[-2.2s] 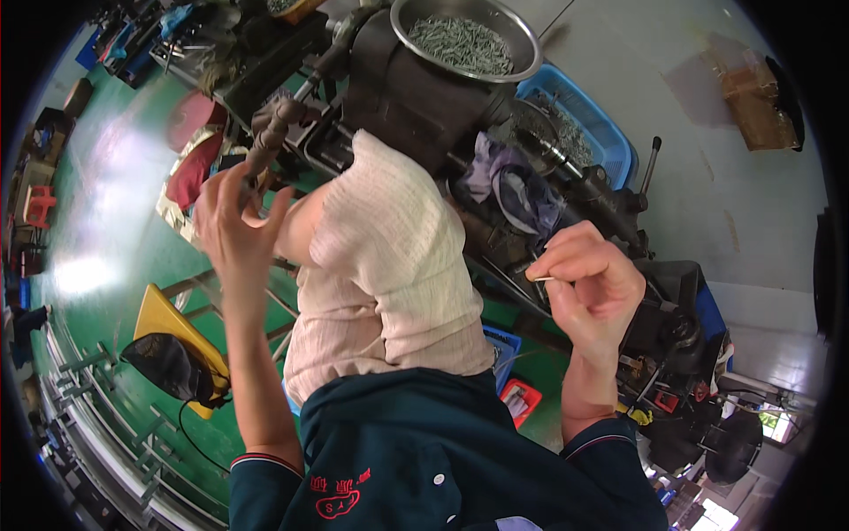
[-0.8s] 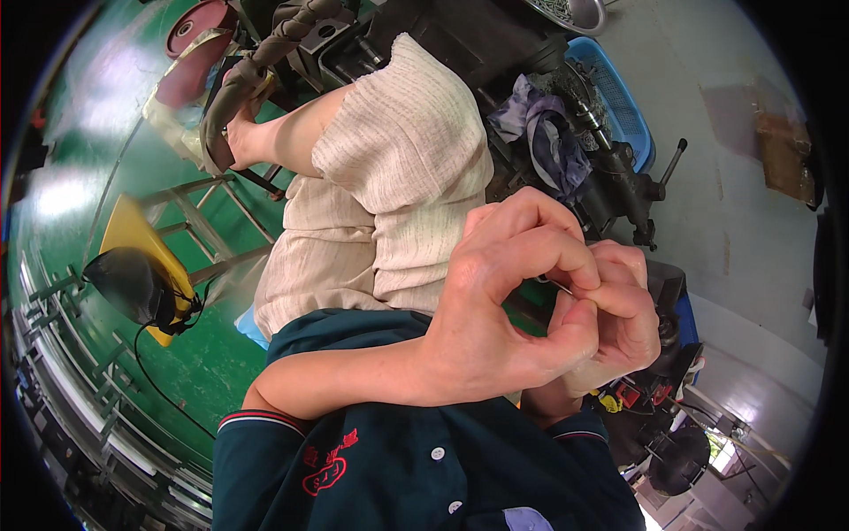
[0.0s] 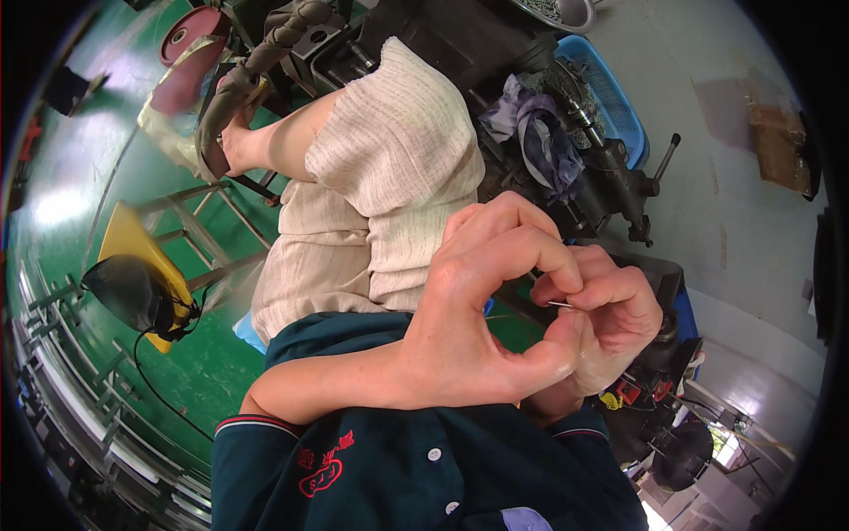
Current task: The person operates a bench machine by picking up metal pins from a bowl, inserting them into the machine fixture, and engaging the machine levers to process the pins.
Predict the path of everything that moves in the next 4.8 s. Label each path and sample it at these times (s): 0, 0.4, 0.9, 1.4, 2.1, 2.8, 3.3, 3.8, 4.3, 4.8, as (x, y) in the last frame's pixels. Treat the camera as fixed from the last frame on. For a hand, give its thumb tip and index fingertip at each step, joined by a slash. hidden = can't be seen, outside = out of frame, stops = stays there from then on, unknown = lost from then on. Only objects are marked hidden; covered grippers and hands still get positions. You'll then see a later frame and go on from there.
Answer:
cloth-wrapped machine lever: (273, 49) (273, 49) (273, 49) (273, 49) (275, 53) (279, 51) (282, 48) (255, 27) stops
thin metal lever with black grip: (667, 158) (667, 158) (667, 158) (667, 158) (667, 158) (667, 158) (667, 158) (667, 158) (668, 182) (657, 229)
small metal pin: (561, 304) (553, 297) (554, 278) (555, 260) (561, 77) (544, 74) (541, 74) (544, 74) hidden hidden
left hand: (548, 318)/(564, 284) (539, 305)/(560, 285) (541, 302)/(556, 285) (457, 248)/(461, 194) (247, 108)/(228, 100) (253, 100)/(231, 98) (255, 98)/(232, 99) (211, 69)/(201, 66) stops
right hand: (554, 308)/(574, 295) (547, 296)/(568, 288) (545, 293)/(569, 287) (554, 263)/(568, 248) (565, 83)/(567, 76) (547, 83)/(551, 78) (545, 80)/(546, 81) (545, 79)/(547, 83) (663, 169)/(665, 177) (651, 249)/(646, 272)

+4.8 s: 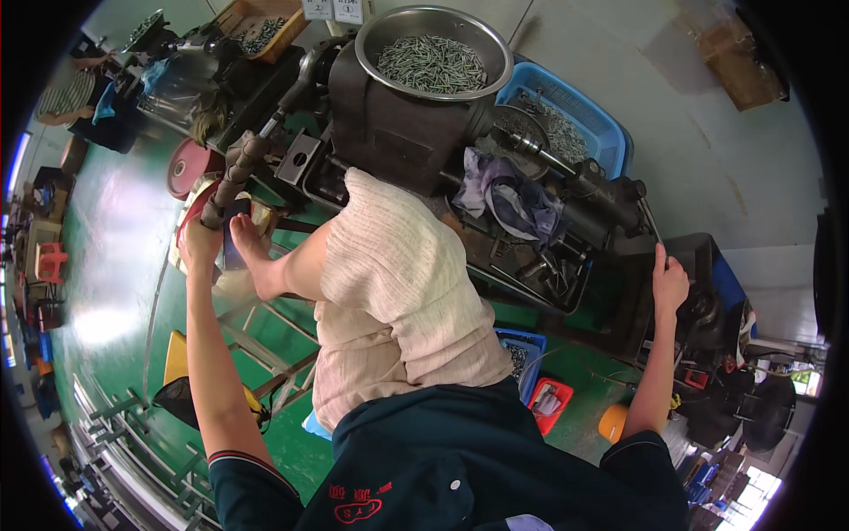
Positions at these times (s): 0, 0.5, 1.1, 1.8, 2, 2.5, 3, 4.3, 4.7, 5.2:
cloth-wrapped machine lever: (240, 170) (238, 173) (238, 175) (271, 190) (270, 190) (270, 190) (268, 190) (266, 187) (238, 173) (240, 171)
thin metal lever with black grip: (654, 228) (653, 229) (646, 150) (646, 150) (646, 150) (646, 150) (646, 150) (646, 150) (646, 150) (659, 213)
small metal pin: hidden hidden hidden hidden hidden hidden (528, 83) (500, 128) hidden hidden
left hand: (219, 219)/(208, 217) (219, 217)/(210, 210) (221, 220)/(211, 217) (256, 240)/(234, 220) (256, 239)/(235, 220) (254, 241)/(235, 220) (256, 241)/(233, 222) (252, 236)/(237, 236) (220, 221)/(208, 216) (220, 222)/(210, 219)
right hand: (660, 245)/(665, 267) (660, 244)/(664, 268) (543, 130)/(545, 128) (548, 110)/(555, 106) (508, 62)/(513, 57) (454, 66)/(456, 63) (527, 85)/(529, 80) (504, 132)/(507, 132) (536, 119)/(541, 114) (669, 218)/(674, 226)

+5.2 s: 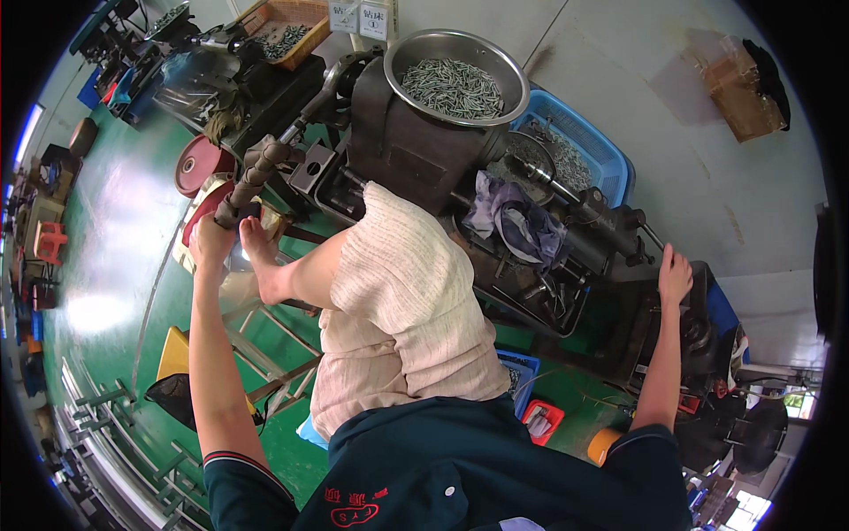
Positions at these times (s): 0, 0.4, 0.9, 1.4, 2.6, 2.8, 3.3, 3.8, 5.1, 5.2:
cloth-wrapped machine lever: (256, 174) (258, 175) (255, 176) (259, 170) (286, 193) (284, 194) (281, 195) (283, 195) (257, 173) (259, 171)
thin metal lever with black grip: (657, 240) (652, 258) (649, 257) (648, 180) stops
small metal pin: hidden hidden hidden hidden hidden hidden (541, 87) (515, 134) hidden hidden
left hand: (231, 222)/(221, 218) (231, 222)/(224, 215) (238, 220)/(223, 217) (239, 218)/(224, 215) (265, 244)/(247, 221) (264, 243)/(245, 220) (264, 244)/(245, 221) (266, 244)/(246, 219) (236, 221)/(222, 216) (236, 220)/(223, 215)
right hand: (667, 246)/(670, 254) (657, 273)/(661, 292) (655, 273)/(659, 294) (569, 166)/(572, 163) (473, 88)/(477, 88) (469, 87)/(471, 85) (545, 76)/(548, 83) (517, 156)/(517, 150) (542, 145)/(547, 137) (579, 141)/(586, 140)

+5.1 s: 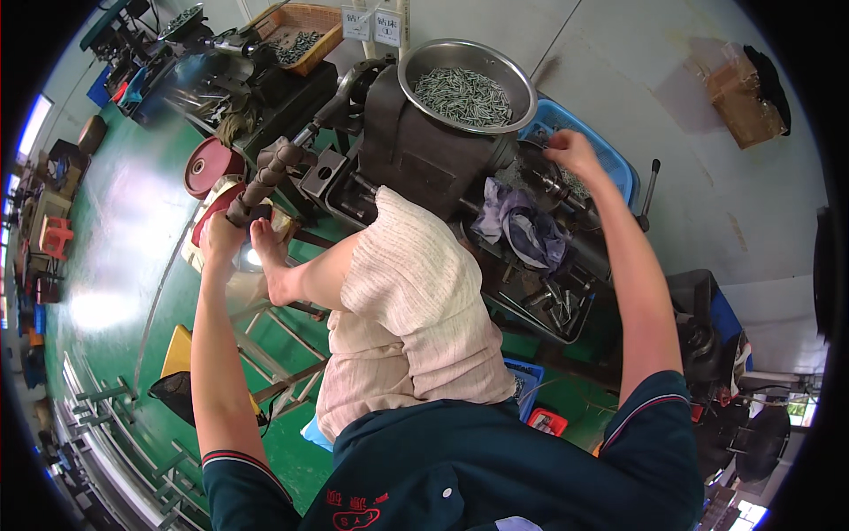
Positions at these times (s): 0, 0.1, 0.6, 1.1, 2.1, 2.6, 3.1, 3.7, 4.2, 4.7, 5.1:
cloth-wrapped machine lever: (268, 175) (270, 174) (265, 178) (268, 178) (265, 181) (294, 194) stops
thin metal lever with black grip: (650, 187) (650, 187) (657, 252) (652, 260) (641, 181) stops
small metal pin: hidden hidden hidden hidden hidden hidden hidden (528, 73) (521, 158) stops
left hand: (246, 222)/(232, 217) (246, 221)/(233, 216) (242, 224)/(234, 211) (245, 221)/(238, 208) (245, 223)/(234, 219) (277, 242)/(259, 225) (277, 245)/(258, 222) (277, 244)/(258, 223) (280, 243)/(259, 221) (278, 241)/(261, 235) (278, 243)/(259, 225)
right hand: (547, 153)/(552, 145) (583, 149)/(590, 148) (668, 265)/(674, 276) (659, 277)/(665, 296) (546, 157)/(550, 154) (530, 162)/(528, 157) (494, 84)/(496, 80) (531, 78)/(531, 75) (524, 164)/(524, 157) stops

